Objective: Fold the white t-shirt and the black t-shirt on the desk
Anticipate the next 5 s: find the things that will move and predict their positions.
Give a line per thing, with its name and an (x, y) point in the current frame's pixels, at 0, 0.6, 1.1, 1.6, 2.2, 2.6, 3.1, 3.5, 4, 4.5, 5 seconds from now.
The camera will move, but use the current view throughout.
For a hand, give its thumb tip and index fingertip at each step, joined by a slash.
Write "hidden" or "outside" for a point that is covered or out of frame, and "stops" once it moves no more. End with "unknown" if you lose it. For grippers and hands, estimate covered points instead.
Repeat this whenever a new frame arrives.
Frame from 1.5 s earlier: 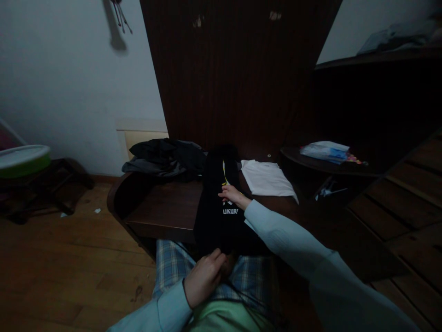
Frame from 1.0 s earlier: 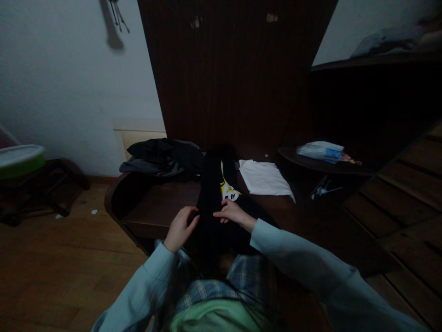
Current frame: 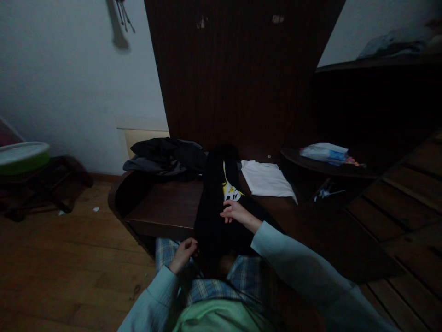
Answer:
left hand: (200, 244)/(197, 246) (197, 256)/(190, 266) (228, 231)/(222, 231) (221, 226)/(221, 224) (230, 227)/(230, 218) (233, 227)/(231, 213) (231, 222)/(239, 217) (245, 220)/(248, 215) (229, 197)/(226, 182) (224, 196)/(228, 189) (224, 196)/(228, 189)
right hand: (220, 215)/(222, 206) (222, 212)/(222, 206) (222, 184)/(224, 183) unknown

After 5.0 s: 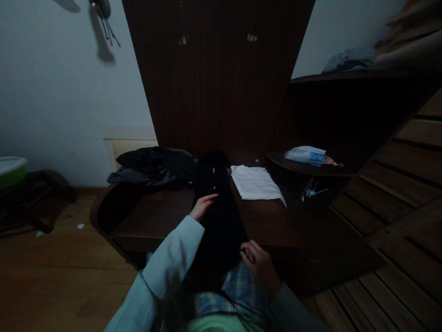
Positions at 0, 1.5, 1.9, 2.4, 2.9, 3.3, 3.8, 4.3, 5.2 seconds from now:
left hand: (214, 203)/(218, 196) (215, 207)/(220, 192) (205, 202)/(208, 194) (193, 200)/(190, 203) stops
right hand: (243, 253)/(239, 251) (226, 211)/(224, 200) (226, 212)/(224, 203) (232, 199)/(232, 198) (237, 198)/(233, 196) (234, 199)/(234, 196) (236, 198)/(234, 196) (232, 209)/(239, 213) (242, 207)/(241, 214)

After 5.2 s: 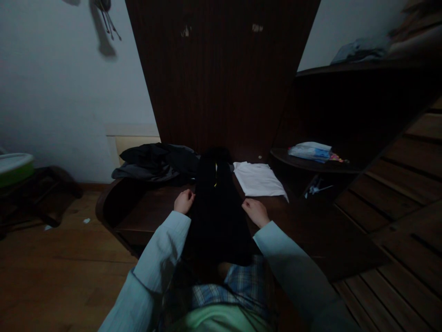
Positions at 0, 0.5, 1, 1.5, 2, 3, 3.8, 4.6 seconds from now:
left hand: (194, 195)/(193, 198) (199, 210)/(192, 219) (198, 211)/(191, 220) (198, 211)/(190, 220) (197, 211)/(190, 220) (196, 221)/(191, 228) (202, 257)/(202, 255) (194, 235)/(193, 237)
right hand: (245, 204)/(244, 210) (241, 212)/(249, 221) (244, 210)/(254, 221) (243, 225)/(254, 234) (245, 226)/(256, 234) (250, 240)/(251, 232) (253, 254)/(260, 261) (254, 234)/(256, 239)

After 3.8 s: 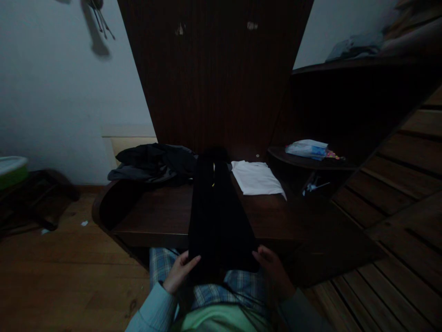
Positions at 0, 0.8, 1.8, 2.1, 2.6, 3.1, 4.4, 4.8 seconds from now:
black printed t-shirt: (218, 214) (217, 208) (217, 203) (218, 199) stops
left hand: (201, 257)/(201, 254) (192, 235)/(191, 237) (214, 195)/(212, 188) (214, 188)/(211, 183) (212, 185)/(213, 184) (208, 183)/(211, 185) (203, 183)/(208, 185) (201, 182)/(206, 183)
right hand: (251, 252)/(258, 259) (252, 232)/(255, 237) (216, 200)/(216, 191) (217, 193)/(217, 185) (223, 229)/(222, 224) (228, 228)/(226, 230) (233, 228)/(227, 231) (216, 237)/(211, 228)

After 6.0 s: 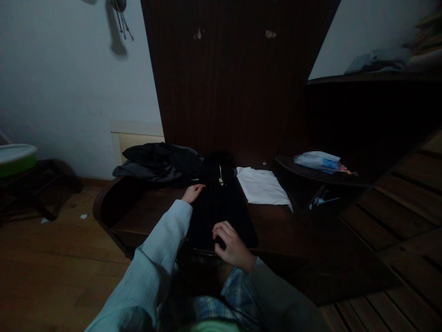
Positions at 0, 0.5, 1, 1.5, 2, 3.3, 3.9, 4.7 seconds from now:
left hand: (202, 187)/(207, 187) (203, 190)/(208, 188) (197, 190)/(201, 189) (198, 200)/(195, 204) (198, 201)/(196, 206) (198, 203)/(197, 207) (198, 203)/(197, 207) (202, 205)/(197, 207)
right hand: (220, 244)/(214, 242) (221, 246)/(217, 248) (221, 238)/(220, 240) (216, 205)/(215, 203) (218, 206)/(216, 206) (220, 200)/(219, 200) (220, 199)/(218, 200) (218, 196)/(216, 196)

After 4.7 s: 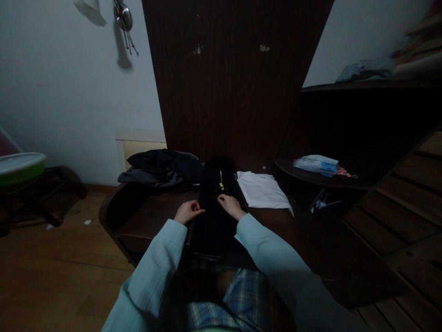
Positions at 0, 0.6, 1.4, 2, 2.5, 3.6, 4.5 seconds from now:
left hand: (204, 210)/(199, 211) (203, 212)/(199, 212) (201, 206)/(198, 210) (200, 205)/(197, 210) (202, 211)/(196, 216) (195, 246)/(191, 248) (203, 263)/(209, 232)
right hand: (219, 201)/(217, 200) (220, 200)/(218, 201) (217, 251)/(216, 243) (223, 253)/(223, 255) (220, 253)/(218, 246) (221, 249)/(221, 252) (247, 259)/(242, 230)

